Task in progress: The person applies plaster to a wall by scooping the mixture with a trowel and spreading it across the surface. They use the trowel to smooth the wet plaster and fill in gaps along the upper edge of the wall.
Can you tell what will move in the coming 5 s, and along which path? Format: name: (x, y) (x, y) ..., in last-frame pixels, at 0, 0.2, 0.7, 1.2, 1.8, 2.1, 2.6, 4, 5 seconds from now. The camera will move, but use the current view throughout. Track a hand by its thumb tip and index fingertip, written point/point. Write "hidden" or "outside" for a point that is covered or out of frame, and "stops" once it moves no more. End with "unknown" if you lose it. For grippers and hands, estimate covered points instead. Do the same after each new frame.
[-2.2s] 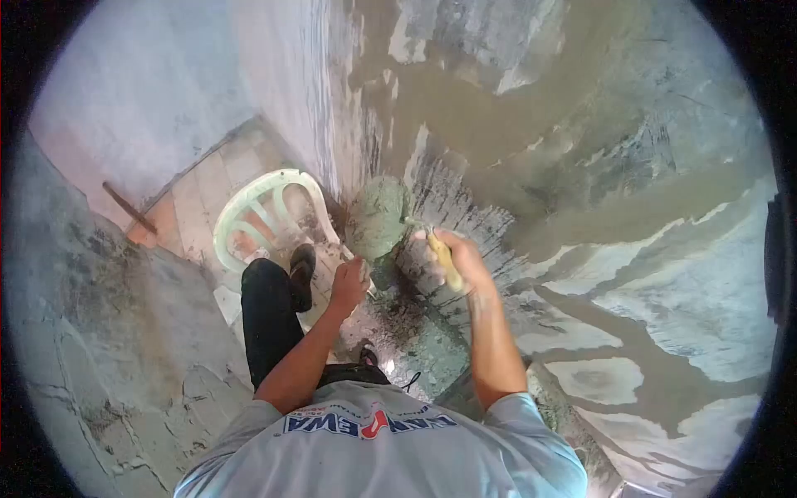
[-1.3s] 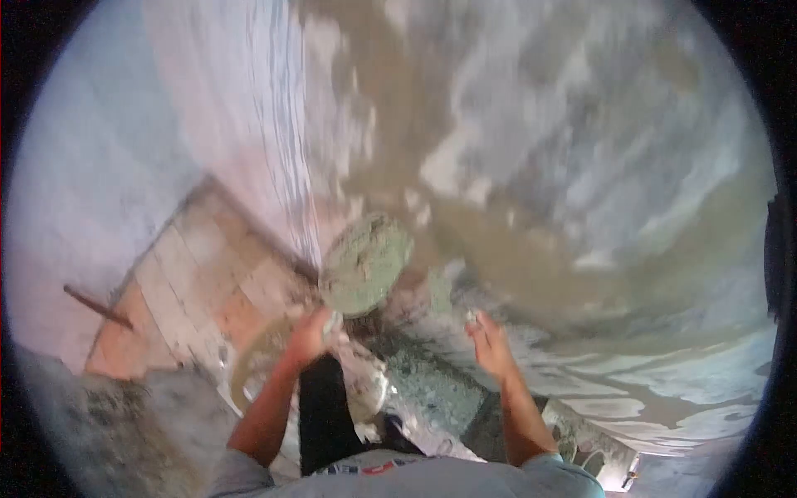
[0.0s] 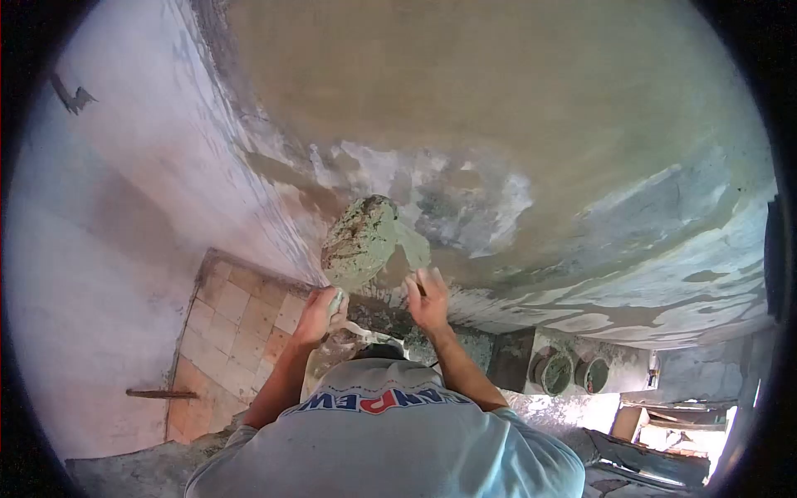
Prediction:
pointed trowel with wooden handle: (416, 255) (445, 231) (355, 272) (292, 321) (280, 332) (281, 331) (278, 331) (282, 334) (327, 306)
round scoop filled with plaster: (359, 244) (347, 239) (324, 251) (269, 258) (254, 270) (257, 270) (249, 273) (258, 273) (321, 230)
left hand: (336, 287)/(339, 310) (328, 285)/(332, 306) (307, 296)/(319, 315) (266, 306)/(287, 316) (255, 317)/(273, 324) (257, 316)/(275, 324) (253, 317)/(271, 326) (258, 317)/(276, 328) (301, 277)/(323, 297)
right hand: (412, 281)/(419, 269) (436, 274)/(439, 262) (360, 279)/(363, 271) (320, 324)/(314, 305) (371, 354)/(379, 357) (358, 363)/(353, 364) (399, 353)/(401, 348) (384, 363)/(395, 364) (454, 426)/(455, 428)

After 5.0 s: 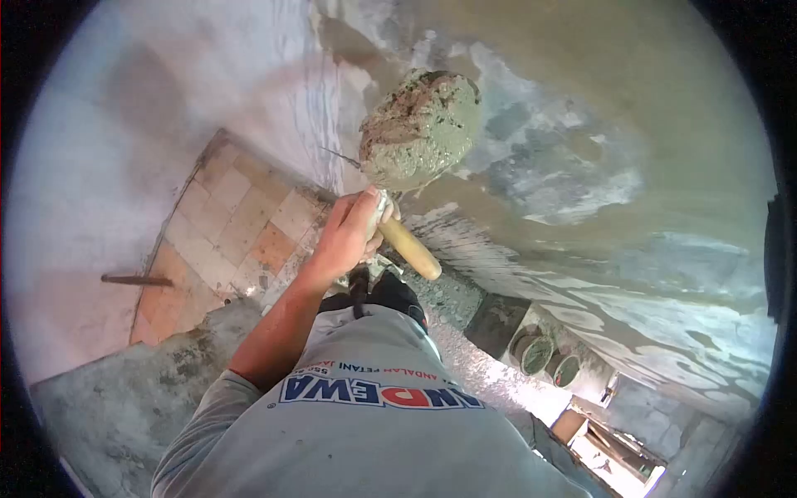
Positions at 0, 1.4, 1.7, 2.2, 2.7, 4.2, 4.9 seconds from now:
pointed trowel with wooden handle: (396, 233) (447, 233) (461, 213) (461, 180) (498, 187) hidden hidden
round scoop filled with plaster: (418, 132) (393, 169) (393, 165) (397, 177) (429, 181) (441, 166) (409, 136)
left hand: (373, 185)/(391, 219) (357, 223)/(358, 229) (355, 213)/(358, 231) (357, 222)/(356, 236) (392, 232)/(385, 247) (400, 217)/(403, 208) (377, 185)/(379, 194)
right hand: (454, 386)/(451, 387) (417, 267)/(422, 263) (477, 255)/(469, 250) (487, 212)/(473, 213) (520, 216)/(509, 226) unknown

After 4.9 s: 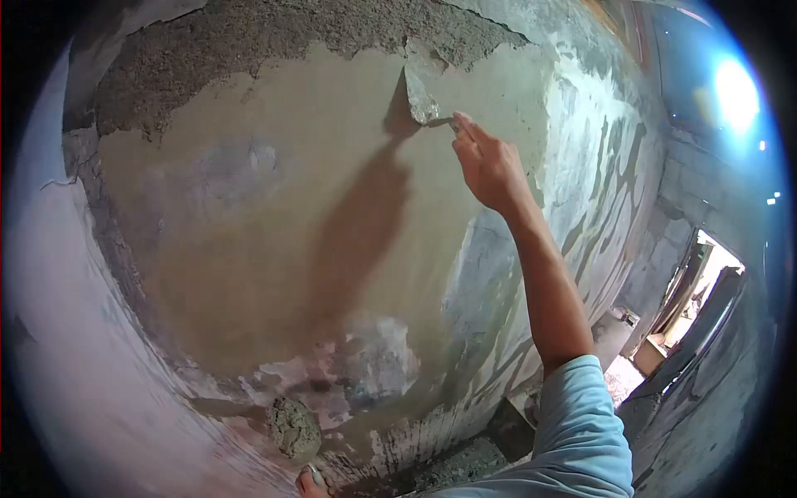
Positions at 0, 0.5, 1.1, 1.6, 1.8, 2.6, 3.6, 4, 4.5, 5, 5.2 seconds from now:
pointed trowel with wooden handle: (425, 110) (425, 73) (450, 89) (386, 150) (431, 77) (350, 431) (331, 457) (306, 378) (142, 155) (169, 174) (130, 160)
round scoop filled with plaster: (294, 428) (287, 432) (287, 438) (286, 447) (289, 446) (297, 447) (290, 445) (286, 449) (271, 461) (257, 464) (257, 462)
left hand: (309, 468)/(316, 472) (303, 474)/(309, 470) (311, 478)/(316, 485) (314, 487)/(312, 494) (316, 487)/(311, 497) (324, 486)/(317, 497) (328, 483)/(325, 487) (329, 490)/(322, 494) (314, 495)/outside (302, 497)/outside (302, 496)/outside
right hand: (464, 142)/(462, 116) (447, 98)/(450, 85) (472, 120)/(475, 106) (426, 183)/(424, 164) (453, 99)/(451, 92) (378, 444)/(375, 451) (353, 477)/(335, 477) (337, 418)/(310, 402) (186, 169)/(168, 138) (211, 203)/(193, 161) (173, 190)/(154, 153)

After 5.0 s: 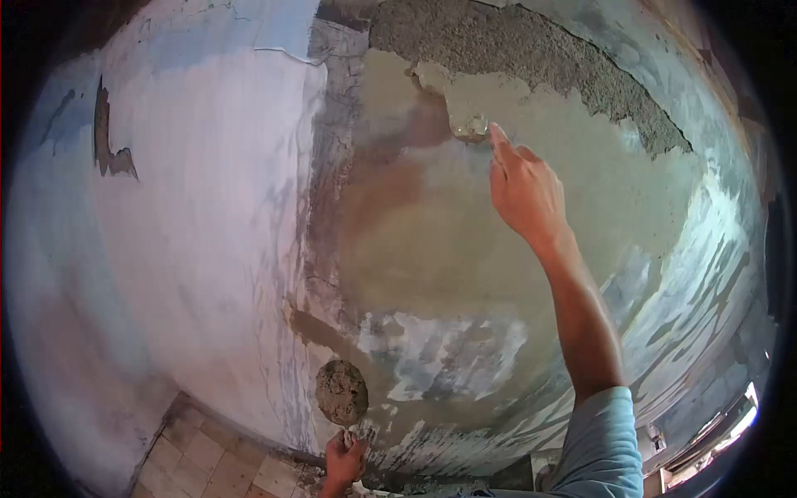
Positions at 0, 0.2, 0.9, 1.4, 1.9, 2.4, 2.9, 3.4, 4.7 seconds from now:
pointed trowel with wooden handle: (470, 123) (436, 90) (459, 102) (405, 125) (424, 119) (429, 98) (430, 118) (472, 108) (393, 386)
left hand: (363, 441)/(354, 444) (364, 438)/(354, 442) (364, 435)/(356, 438) (360, 438)/(352, 441) (364, 441)/(356, 442) (364, 441)/(358, 440) (364, 436)/(356, 439) (368, 437)/(359, 440) (343, 435)/(347, 443)
right hand: (498, 165)/(495, 128) (468, 136)/(461, 100) (476, 138)/(481, 114) (434, 155)/(431, 127) (444, 157)/(444, 134) (442, 130)/(442, 108) (443, 158)/(446, 131) (497, 144)/(490, 112) (414, 403)/(405, 402)

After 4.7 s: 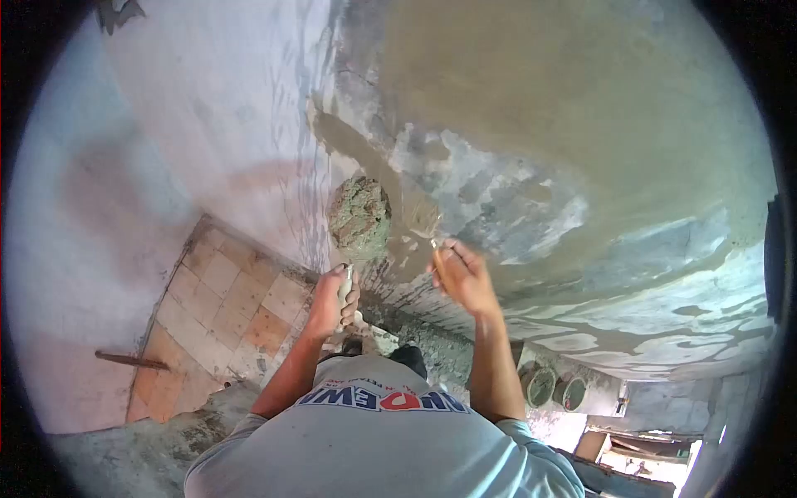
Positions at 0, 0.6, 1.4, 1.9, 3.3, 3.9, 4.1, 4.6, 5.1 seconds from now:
pointed trowel with wooden handle: (425, 222) (419, 249) (586, 47) hidden hidden hidden hidden hidden hidden
round scoop filled with plaster: (360, 219) (375, 229) (371, 230) (357, 225) (366, 233) (373, 240) (375, 239) (377, 239) (382, 238)
left hand: (349, 273)/(352, 283) (354, 274)/(364, 289) (354, 279)/(361, 293) (347, 271)/(355, 285) (350, 281)/(358, 295) (357, 285)/(365, 299) (358, 283)/(365, 298) (361, 286)/(368, 298) (363, 283)/(373, 293)
right hand: (444, 251)/(434, 247) (437, 277)/(425, 283) (606, 133)/(591, 84) unknown

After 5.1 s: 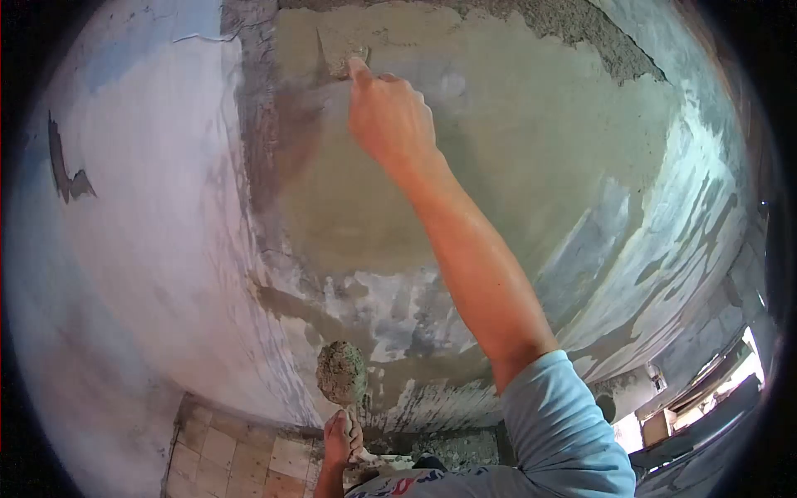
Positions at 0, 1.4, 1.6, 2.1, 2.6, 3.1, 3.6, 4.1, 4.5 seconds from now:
pointed trowel with wooden handle: (344, 60) (414, 51) (305, 74) (399, 267) (407, 377) (397, 373) (399, 388) (440, 208) (476, 47)
round scoop filled with plaster: (341, 373) (342, 380) (338, 381) (333, 378) (345, 382) (349, 392) (354, 387) (360, 357) (346, 365)
left hand: (340, 413)/(351, 419) (343, 420)/(354, 429) (340, 420)/(351, 431) (335, 418)/(348, 428) (342, 422)/(355, 429) (334, 432)/(344, 441) (343, 425)/(352, 435) (353, 401)/(363, 411) (344, 408)/(350, 421)
right hand: (366, 88)/(366, 66) (413, 86)/(425, 66) (310, 117)/(317, 90) (408, 301)/(404, 295) (423, 397)/(418, 396) (420, 382)/(412, 380) (413, 401)/(411, 413) (467, 257)/(455, 233) (498, 94)/(502, 62)

